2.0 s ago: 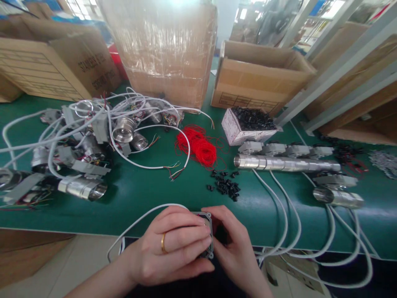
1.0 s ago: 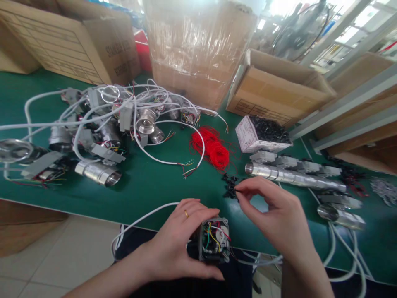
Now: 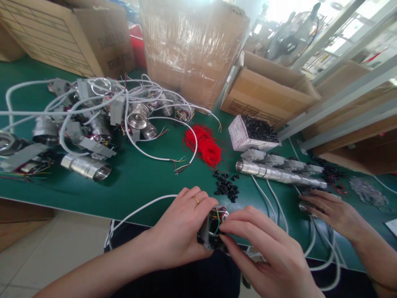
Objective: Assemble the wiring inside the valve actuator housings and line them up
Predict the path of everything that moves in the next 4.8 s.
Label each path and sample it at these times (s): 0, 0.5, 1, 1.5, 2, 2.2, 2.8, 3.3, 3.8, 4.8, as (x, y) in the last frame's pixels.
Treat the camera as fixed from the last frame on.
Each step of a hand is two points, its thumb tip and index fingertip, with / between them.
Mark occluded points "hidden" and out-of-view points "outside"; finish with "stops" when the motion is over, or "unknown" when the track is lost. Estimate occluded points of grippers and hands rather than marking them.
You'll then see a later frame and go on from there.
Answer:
grey valve actuator with white cable: (213, 228) (216, 228) (217, 226) (197, 223) (200, 226) (200, 227) (199, 228) (201, 222) (201, 222) (203, 226)
thin red gasket ring: hidden hidden hidden hidden hidden hidden (240, 148) (230, 170) (236, 213) (221, 222)
small black plastic clip: (219, 232) (226, 231) (226, 226) hidden hidden hidden hidden hidden hidden hidden
left hand: (206, 234)/(217, 216) (207, 233)/(219, 218) (212, 234)/(220, 217) (198, 237)/(209, 208) (193, 252)/(205, 206) (188, 248)/(206, 208) (189, 248)/(205, 201) (203, 246)/(202, 202) (202, 243)/(203, 203) (207, 235)/(205, 205)
right hand: (228, 231)/(220, 235) (236, 231)/(227, 241) (237, 232)/(224, 241) (213, 226)/(200, 224) (232, 163)/(228, 160) (233, 155)/(229, 155) (234, 149)/(232, 151) (241, 170)/(244, 175) (249, 203)/(243, 199) (235, 214)/(237, 218)

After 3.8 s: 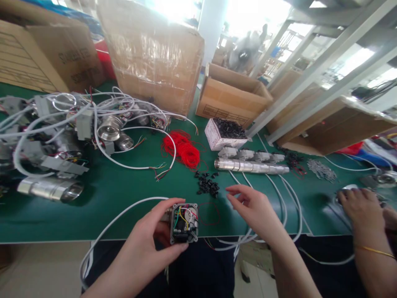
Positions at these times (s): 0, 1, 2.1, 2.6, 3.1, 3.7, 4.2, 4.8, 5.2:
thin red gasket ring: (217, 209) (202, 220) (180, 227) (181, 221) (185, 217) (182, 223) (183, 223) (185, 221) (185, 219)
left hand: (184, 243)/(184, 205) (186, 233)/(185, 206) (173, 210)/(185, 207) (170, 208)/(186, 207) (178, 217)/(188, 204) (176, 211)/(189, 212) (176, 209)/(188, 209) (178, 211)/(186, 198) (176, 234)/(181, 195)
right hand: (226, 197)/(222, 194) (213, 209)/(216, 212) (186, 231)/(185, 248) (186, 208)/(183, 218) (192, 199)/(186, 204) (180, 207)/(181, 215) (190, 207)/(191, 211) (191, 219)/(190, 209) (188, 229)/(187, 204)

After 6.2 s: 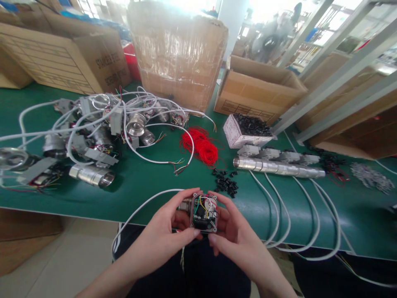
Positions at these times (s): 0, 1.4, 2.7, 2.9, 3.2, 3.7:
left hand: (203, 230)/(199, 193) (204, 228)/(199, 193) (202, 227)/(197, 187) (203, 226)/(197, 188) (203, 227)/(198, 189) (207, 223)/(198, 190)
right hand: (203, 235)/(206, 196) (210, 226)/(213, 200) (244, 181)/(240, 179) (237, 180)/(233, 178) (233, 182)/(229, 182) (237, 188)/(228, 178)

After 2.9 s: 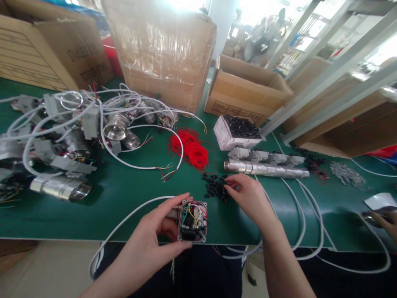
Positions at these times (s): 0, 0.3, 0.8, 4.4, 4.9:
grey valve actuator with white cable: (192, 221) (192, 221) (193, 218) hidden (313, 195)
grey valve actuator with white cable: (66, 107) (66, 107) (66, 107) outside (108, 237)
right hand: (228, 185)/(225, 183) (224, 187)/(221, 187) (228, 195)/(219, 184) (146, 253)/(144, 210) unknown

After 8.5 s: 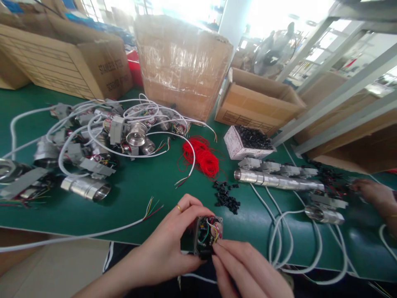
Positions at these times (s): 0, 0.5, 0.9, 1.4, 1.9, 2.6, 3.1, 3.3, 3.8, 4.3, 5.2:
grey valve actuator with white cable: (207, 236) (208, 231) (208, 232) (208, 233) (208, 229) (209, 228) (209, 235) (208, 237) (208, 240) stops
thin red gasket ring: hidden hidden hidden (185, 160) (206, 147) (228, 207) (223, 250) (216, 252) (214, 239) (212, 239) (210, 236)
left hand: (200, 250)/(218, 224) (204, 250)/(214, 217) (204, 256)/(212, 216) (204, 260)/(211, 216) (205, 252)/(215, 209) (206, 212)/(205, 204) (200, 211)/(208, 213) (200, 212)/(208, 214) (213, 230)/(210, 219) (205, 222)/(211, 220) (205, 221)/(211, 224)
right hand: (224, 250)/(208, 240) (223, 160)/(221, 161) (189, 168)/(186, 168) (185, 163)/(183, 166) (209, 137)/(214, 139) (238, 189)/(241, 195) (236, 255)/(246, 266) (219, 255)/(230, 259) (218, 222)/(220, 232) (220, 220)/(219, 230) (207, 217)/(208, 224)

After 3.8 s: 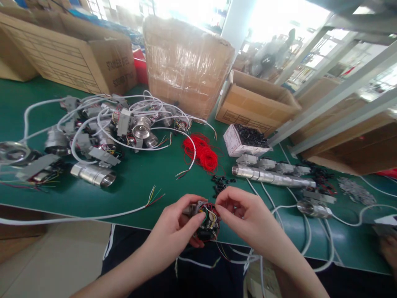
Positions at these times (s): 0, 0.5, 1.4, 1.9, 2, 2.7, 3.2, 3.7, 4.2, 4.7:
left hand: (211, 211)/(208, 206) (204, 205)/(209, 206) (204, 205)/(209, 210) (201, 208)/(210, 202) (200, 211)/(209, 203) (199, 221)/(205, 203) (205, 203)/(209, 209) (205, 203)/(208, 208) (206, 200)/(208, 207) (208, 203)/(208, 207)
right hand: (215, 206)/(217, 215) (217, 206)/(216, 213) (205, 203)/(207, 208) (205, 202)/(206, 207) (205, 202)/(206, 207) (205, 202)/(205, 208) (204, 201)/(207, 208) (205, 204)/(210, 209) (216, 205)/(219, 210) (215, 211)/(216, 210)

